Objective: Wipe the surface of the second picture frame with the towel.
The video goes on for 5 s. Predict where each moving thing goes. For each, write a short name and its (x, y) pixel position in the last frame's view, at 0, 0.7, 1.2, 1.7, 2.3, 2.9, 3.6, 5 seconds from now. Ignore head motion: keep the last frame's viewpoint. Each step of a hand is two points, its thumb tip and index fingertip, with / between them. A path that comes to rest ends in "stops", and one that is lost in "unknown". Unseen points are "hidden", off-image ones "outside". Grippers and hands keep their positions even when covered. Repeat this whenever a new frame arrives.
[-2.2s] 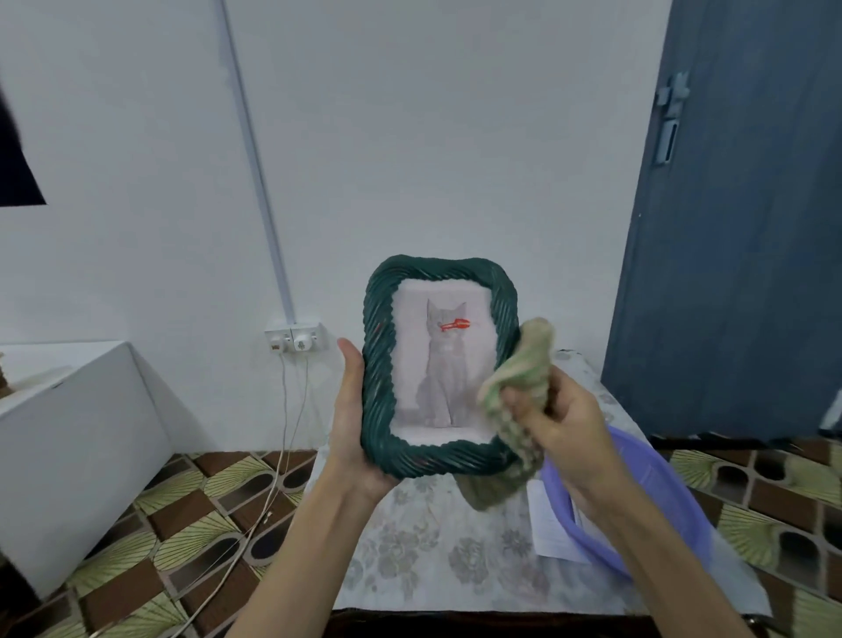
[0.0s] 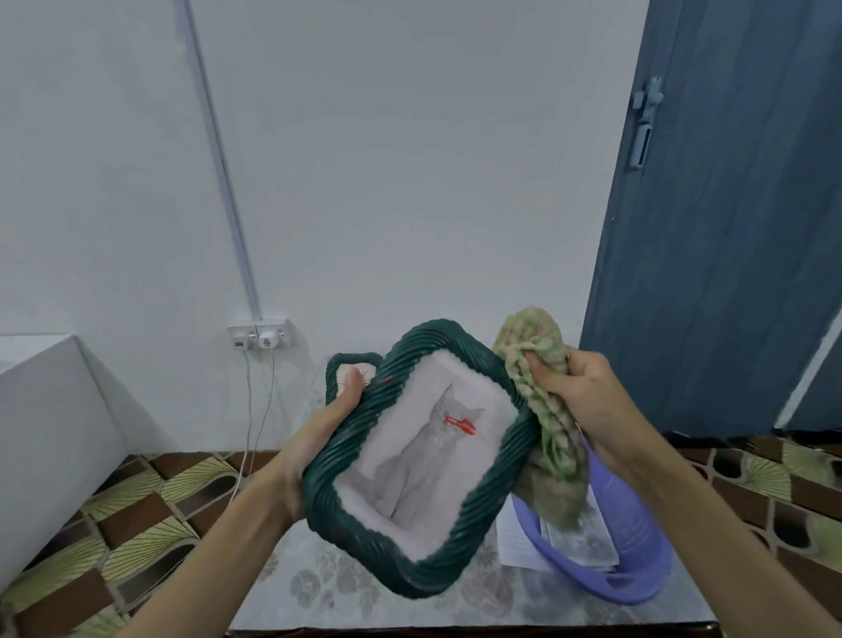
green picture frame with cat photo: (424, 458) (431, 472) (437, 484) (430, 463) (426, 461) (435, 412) (412, 388) (408, 358)
green checked towel: (546, 410) (519, 315) (502, 341) (534, 316) (524, 324) (519, 333) (529, 370) (542, 333)
right hand: (512, 358)/(506, 365) (504, 320)/(493, 322) (482, 361)/(483, 357) (532, 289)/(516, 291) (503, 293)/(489, 305) (491, 318)/(485, 319) (510, 370)/(501, 349) (536, 327)/(519, 330)

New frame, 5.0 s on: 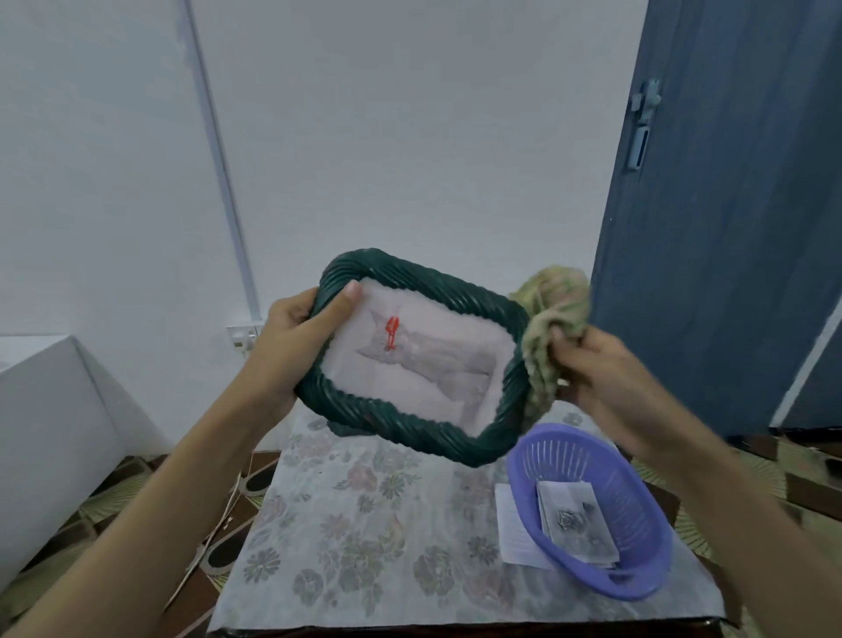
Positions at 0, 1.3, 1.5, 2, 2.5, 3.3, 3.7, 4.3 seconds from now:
green picture frame with cat photo: (416, 357) (411, 342) (419, 352) (413, 350) (407, 361) (418, 368) (441, 399) (461, 438)
green checked towel: (549, 332) (523, 363) (535, 378) (526, 361) (550, 369) (578, 330) (562, 331) (497, 286)
left hand: (359, 287)/(371, 307) (350, 281)/(358, 314) (357, 290)/(362, 320) (346, 309)/(354, 336) (345, 308)/(349, 346) (355, 308)/(343, 358) (396, 327)/(370, 366) (436, 345)/(369, 375)
right hand: (542, 326)/(525, 329) (493, 353)/(501, 345) (530, 331)/(523, 350) (494, 363)/(501, 347) (559, 329)/(532, 330) (582, 305)/(557, 301) (542, 318)/(536, 325) (484, 295)/(474, 319)

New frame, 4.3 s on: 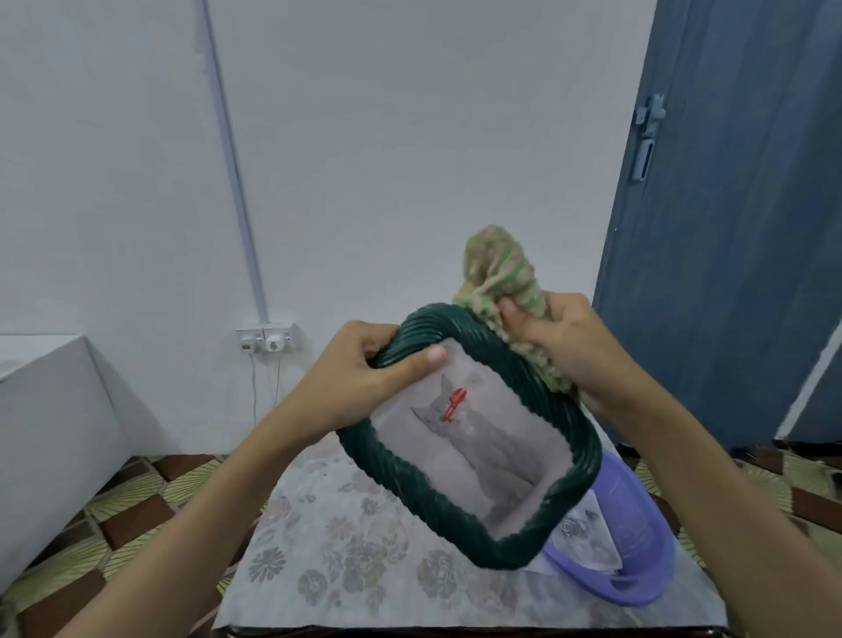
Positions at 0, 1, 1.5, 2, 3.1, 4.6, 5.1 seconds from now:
green picture frame with cat photo: (468, 437) (447, 407) (439, 361) (449, 349) (441, 365) (441, 381) (438, 390)
green checked towel: (505, 292) (530, 273) (543, 358) (574, 366) (570, 391) (538, 349) (527, 367)
left hand: (447, 346)/(381, 375) (470, 324)/(410, 359) (413, 288)/(427, 309) (401, 285)/(417, 309) (395, 299)/(408, 325) (404, 319)/(391, 363) (403, 327)/(400, 360)
right hand: (492, 300)/(482, 324) (520, 282)/(508, 294) (520, 361)/(504, 362) (579, 322)/(547, 331) (567, 357)/(572, 334) (503, 346)/(505, 338) (492, 373)/(502, 344)

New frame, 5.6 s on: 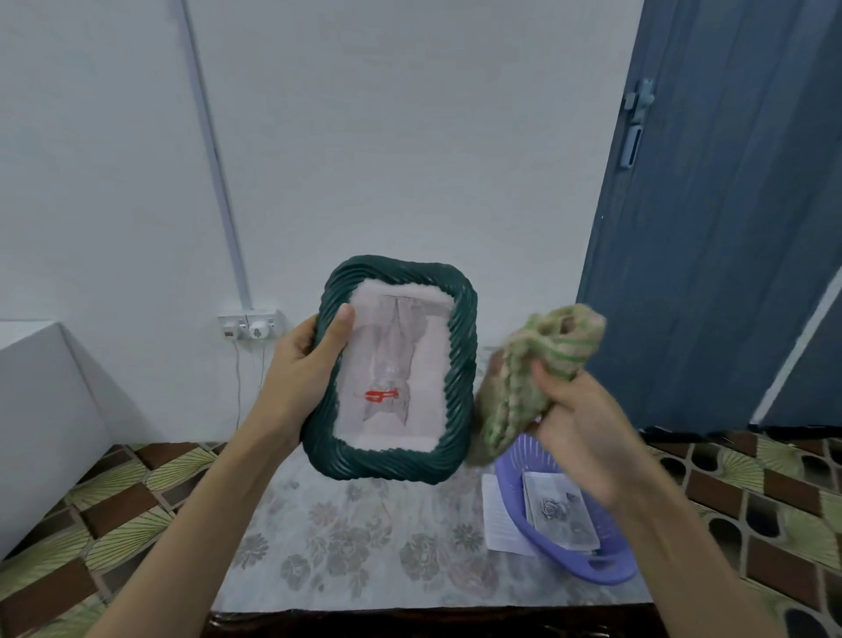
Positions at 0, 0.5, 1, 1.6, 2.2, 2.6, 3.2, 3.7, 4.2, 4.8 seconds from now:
green picture frame with cat photo: (391, 370) (396, 385) (425, 397) (410, 409) (410, 426) (407, 432) (438, 444) (409, 433) (411, 423) (401, 444)
green checked towel: (529, 375) (516, 384) (535, 398) (545, 421) (442, 389) (435, 414) (474, 411) (460, 451) (442, 405) (427, 439)
left hand: (351, 305)/(363, 328) (363, 318)/(373, 348) (336, 314)/(395, 346) (364, 344)/(370, 330) (391, 352)/(398, 331) (389, 355)/(395, 339) (392, 365)/(406, 354) (380, 355)/(393, 343) (385, 346)/(395, 331) (375, 364)/(386, 352)
right hand: (529, 361)/(506, 339) (500, 357)/(489, 348) (520, 350)/(513, 355) (516, 347)/(516, 330) (458, 410)/(434, 370) (455, 427)/(408, 396) (505, 372)/(520, 355) (447, 442)/(471, 349) (468, 414)/(432, 364) (449, 453)/(419, 428)

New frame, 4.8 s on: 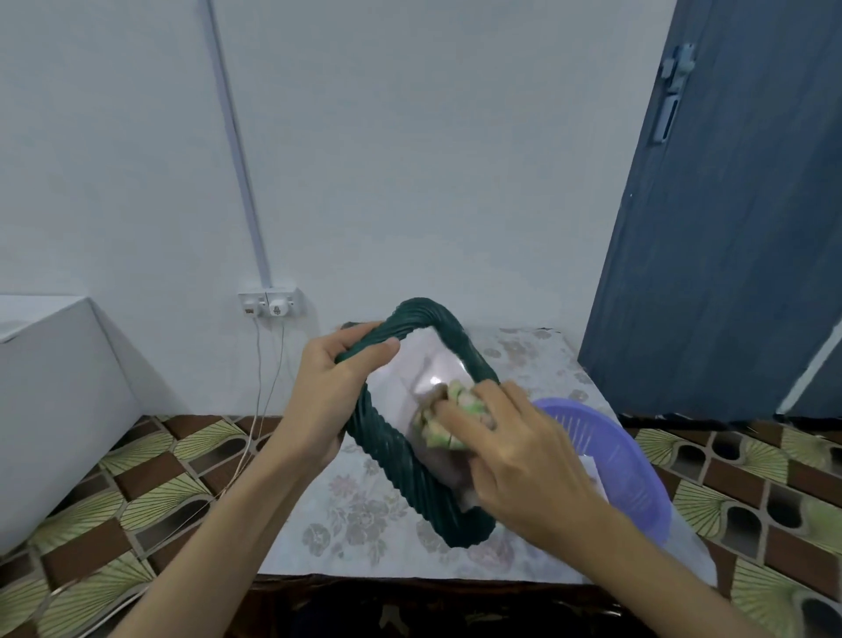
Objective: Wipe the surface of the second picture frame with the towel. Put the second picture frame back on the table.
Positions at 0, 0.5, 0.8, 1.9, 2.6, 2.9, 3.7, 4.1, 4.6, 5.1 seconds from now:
green picture frame with cat photo: (425, 418) (424, 437) (421, 431) (400, 451) (385, 447) (365, 420) (410, 410) (495, 375) (527, 331) (519, 358)
green checked towel: (451, 414) (435, 413) (421, 401) (425, 444) (392, 463) (451, 467) (442, 453) (437, 447) hidden hidden
left hand: (400, 339)/(411, 326) (398, 360)/(413, 349) (398, 356)/(415, 348) (376, 386)/(388, 372) (338, 373)/(361, 381) (325, 358)/(346, 374) (402, 373)/(405, 367) (468, 357)/(472, 364) (513, 321)/(516, 315) (503, 347)/(505, 342)
right hand: (474, 429)/(443, 403) (438, 427)/(426, 404) (435, 413)/(419, 386) (439, 463)/(423, 422) (406, 481)/(385, 448) (448, 471)/(443, 447) (427, 406)/(424, 399) (512, 380)/(504, 351) (534, 343)/(538, 330) (528, 364)/(538, 351)

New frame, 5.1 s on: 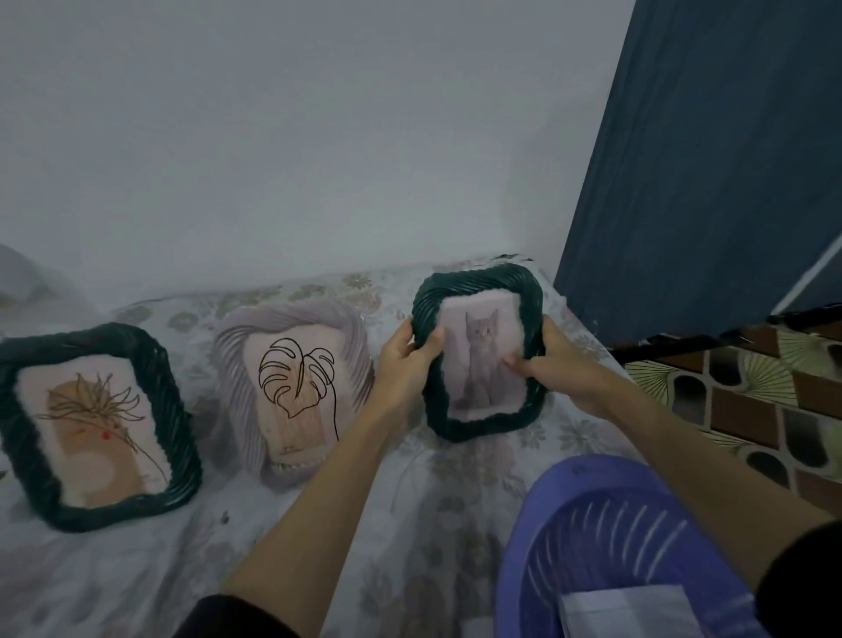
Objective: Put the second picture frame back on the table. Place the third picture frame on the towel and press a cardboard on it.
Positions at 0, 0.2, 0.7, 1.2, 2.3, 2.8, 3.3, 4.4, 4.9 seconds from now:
green checked towel: hidden hidden outside hidden hidden outside (267, 545) outside outside
green picture frame with orange flower drawing: (95, 428) (95, 428) (95, 428) (95, 428) (95, 428) (95, 428) (95, 428) (95, 428) (80, 442)
left hand: (442, 326)/(444, 313) (444, 333)/(435, 333) outside unknown
right hand: (498, 353)/(513, 315) (502, 360)/(521, 331) (395, 603)/(399, 601) unknown

